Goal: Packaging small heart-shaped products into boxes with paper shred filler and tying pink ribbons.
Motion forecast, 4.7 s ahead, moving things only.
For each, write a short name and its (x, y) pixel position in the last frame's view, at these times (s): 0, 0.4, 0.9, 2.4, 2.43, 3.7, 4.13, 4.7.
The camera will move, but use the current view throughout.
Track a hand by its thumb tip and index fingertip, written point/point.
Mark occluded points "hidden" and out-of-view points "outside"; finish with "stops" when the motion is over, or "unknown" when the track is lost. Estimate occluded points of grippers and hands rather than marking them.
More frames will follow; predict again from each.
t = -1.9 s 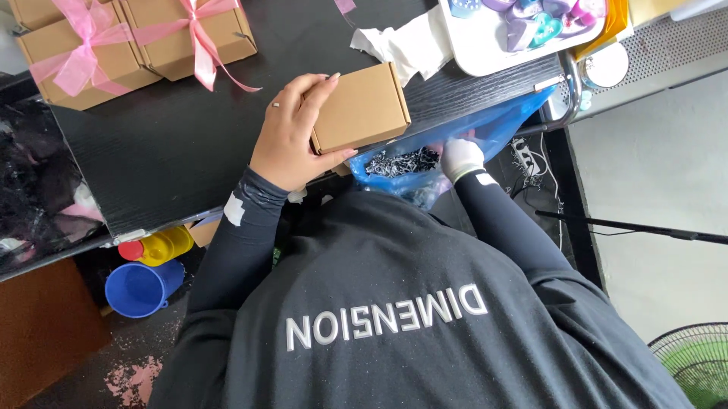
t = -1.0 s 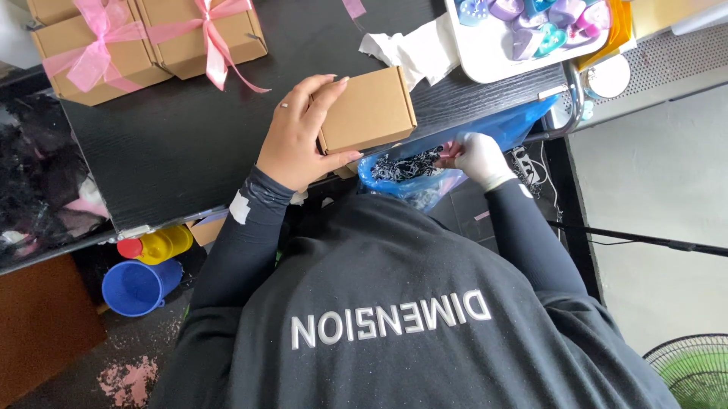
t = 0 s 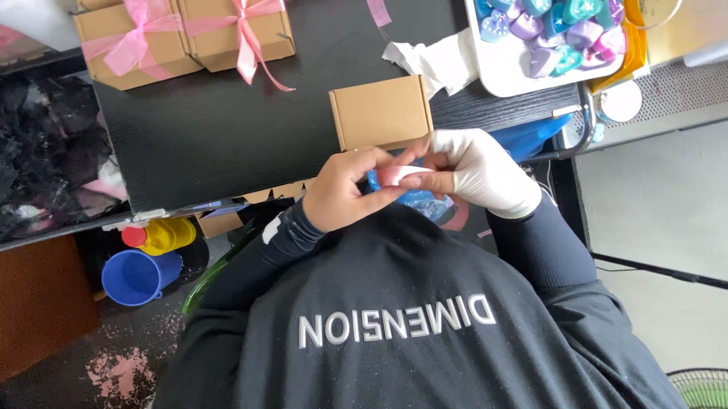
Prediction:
small brown cardboard box: (381, 112) (381, 112) (381, 112) (381, 112) (383, 108) (355, 166) (347, 140) (355, 128)
pink satin ribbon: (404, 174) (388, 181) (370, 195) (369, 188) (365, 186) (405, 168) (290, 214) (291, 211)
left hand: (396, 192)/(393, 174) (352, 201)/(354, 204) (365, 193)/(368, 166) (355, 208)/(356, 162) (350, 208)/(352, 174) (321, 166)/(331, 146) (318, 132)/(289, 91) (332, 132)/(287, 79)
right hand: (413, 180)/(401, 165) (433, 169)/(424, 137) (385, 195)/(361, 159) (378, 166)/(390, 156) (382, 161)/(391, 142) (404, 152)/(372, 75) (374, 126)/(372, 65) (360, 137)/(358, 80)

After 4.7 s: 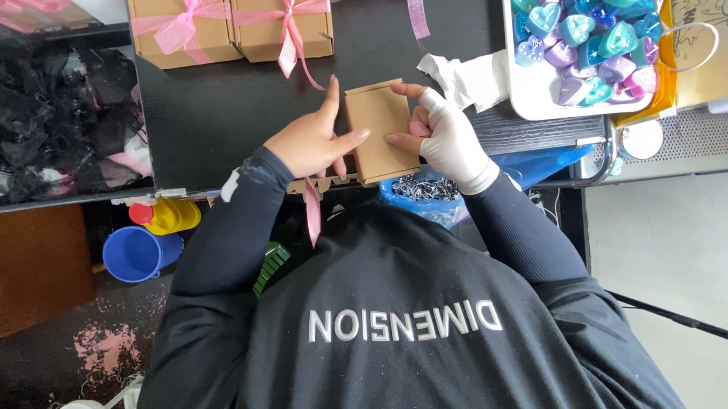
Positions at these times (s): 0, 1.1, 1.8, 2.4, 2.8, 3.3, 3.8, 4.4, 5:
small brown cardboard box: (381, 132) (390, 134) (383, 140) (385, 141) (385, 140) (381, 131) (382, 138) (380, 138) (385, 149)
pink satin ribbon: (313, 207) (417, 145) (436, 123) (441, 130) (450, 132) (428, 130) (388, 147) (387, 134) (380, 142)
left hand: (363, 133)/(324, 77) (407, 186)/(399, 72) (399, 190)/(419, 122) (399, 189)/(418, 135) (397, 191)/(418, 138) (412, 165)/(420, 127) (398, 146)/(406, 133) (388, 141)/(366, 144) (367, 137)/(377, 127)
right hand: (391, 142)/(395, 86) (404, 133)/(395, 131) (487, 101)/(460, 81) (509, 108)/(479, 96) (516, 160)/(602, 84) (377, 199)/(370, 117) (411, 118)/(419, 84) (417, 120)/(422, 118) (417, 125)/(422, 129)

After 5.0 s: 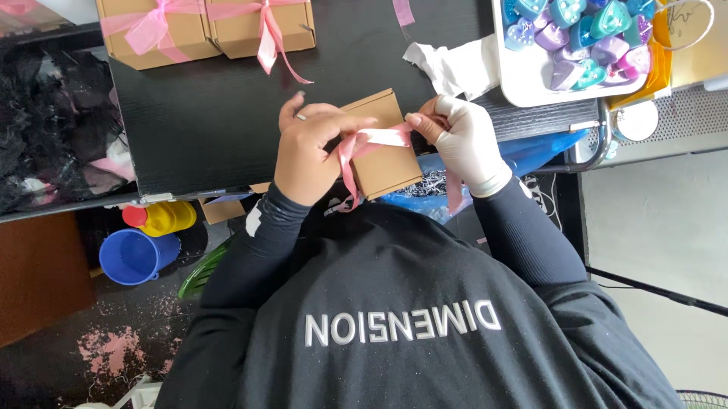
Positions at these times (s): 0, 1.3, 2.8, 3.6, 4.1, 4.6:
small brown cardboard box: (378, 145) (406, 132) (407, 151) (395, 168) (392, 155) (400, 136)
pink satin ribbon: (373, 137) (392, 133) (396, 147) (393, 166) (390, 150) (396, 139)
left hand: (359, 134)/(368, 123) (390, 140)/(390, 102) (355, 127)/(345, 109) (370, 191)/(340, 185) (398, 198)/(362, 193) (372, 186)/(369, 184)
right hand: (410, 118)/(415, 123) (441, 67)/(422, 72) (450, 156)/(442, 170) (426, 164)/(441, 168) (420, 151)/(435, 152) (434, 141)/(439, 132)

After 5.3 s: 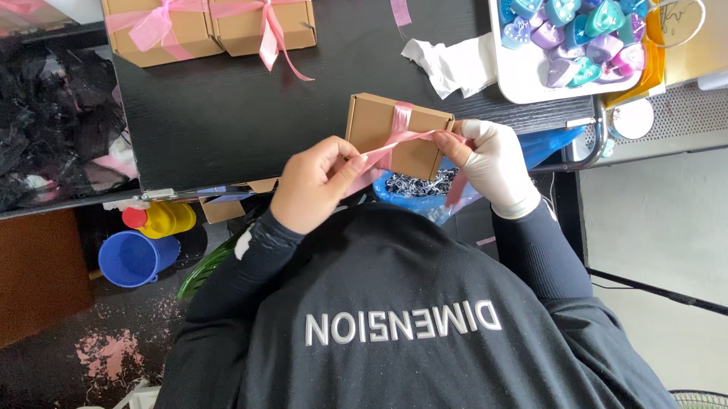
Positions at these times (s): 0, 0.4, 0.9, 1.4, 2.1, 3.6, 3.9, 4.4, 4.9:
small brown cardboard box: (399, 136) (407, 157) (436, 171) (432, 180) (439, 168) (359, 160) (352, 159) (362, 139) (347, 135)
pink satin ribbon: (397, 137) (405, 153) (437, 162) (432, 172) (436, 163) (357, 146) (351, 145) (361, 130) (351, 121)
left hand: (363, 162)/(358, 166) (343, 167)/(341, 156) (339, 199)/(350, 198) (353, 175)/(364, 182) (307, 211)/(352, 190) (303, 149)/(348, 132) (296, 146)/(343, 129) (331, 124)/(347, 111) (311, 109)/(335, 109)
right hand: (436, 138)/(432, 144) (452, 147)/(451, 160) (488, 147)/(496, 166) (483, 152)/(493, 168) (488, 144)/(501, 162) (430, 155)/(417, 167) (426, 150)/(429, 158) (428, 135)/(438, 149) (421, 138)/(418, 140)

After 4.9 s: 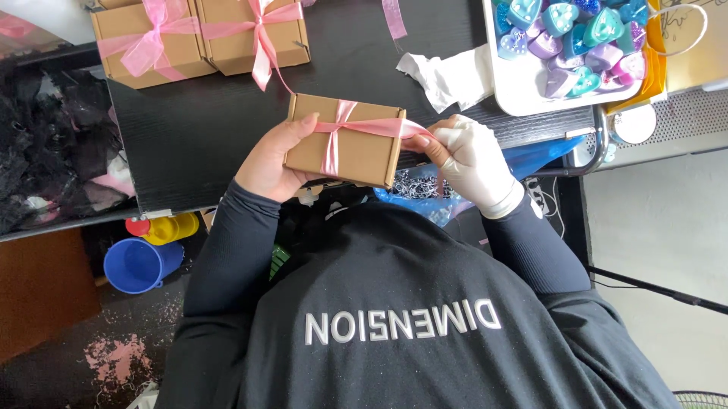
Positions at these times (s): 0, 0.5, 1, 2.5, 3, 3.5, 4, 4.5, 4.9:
small brown cardboard box: (344, 140) (343, 129) (330, 110) (363, 149) (350, 162) (345, 154) (363, 128) (369, 133) (367, 133)
pink satin ribbon: (347, 126) (344, 120) (337, 94) (359, 138) (352, 152) (348, 143) (366, 109) stops
left hand: (306, 115)/(331, 114) (306, 111)/(324, 107) (285, 94)/(315, 89) (339, 137)/(345, 122) (328, 142)/(340, 130) (319, 134)/(334, 122) (344, 114)/(344, 104) (349, 117)/(313, 77) (397, 176)/(420, 163)
right hand: (417, 141)/(414, 144) (432, 146)/(430, 167) (418, 154)/(436, 156) (397, 139)/(388, 108) (399, 189)/(383, 125) (401, 170)/(403, 171) (400, 137)/(409, 148) (406, 125)/(419, 153) (405, 126)/(411, 150)

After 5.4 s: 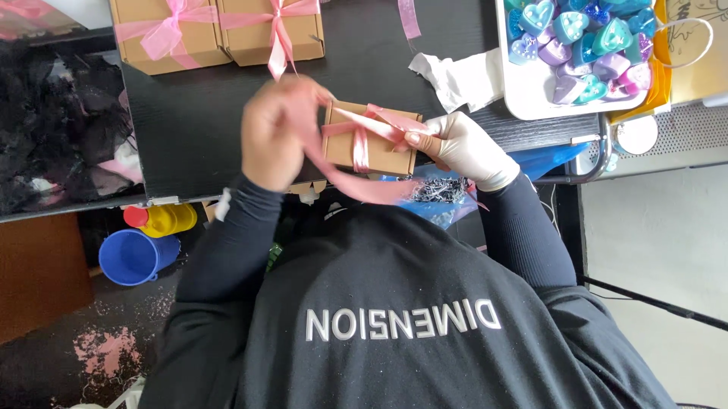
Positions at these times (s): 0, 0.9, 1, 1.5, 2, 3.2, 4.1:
small brown cardboard box: (371, 139) (370, 141) (371, 141) (372, 148) (377, 150) (381, 163) (366, 145)
pink satin ribbon: (364, 125) (367, 131) (368, 130) (369, 134) (376, 141) (376, 134) (368, 125)
left hand: (311, 113)/(323, 105) (340, 134)/(347, 119) (340, 131)/(344, 120) (348, 125)/(356, 113) (366, 129)/(357, 112) (382, 139)/(368, 146) (374, 129)/(359, 137)
right hand: (406, 134)/(401, 152) (407, 141)/(402, 153) (407, 141)/(402, 152) (412, 151)/(406, 159) (432, 148)/(406, 141) (380, 179)/(387, 160) (375, 197)/(382, 190)

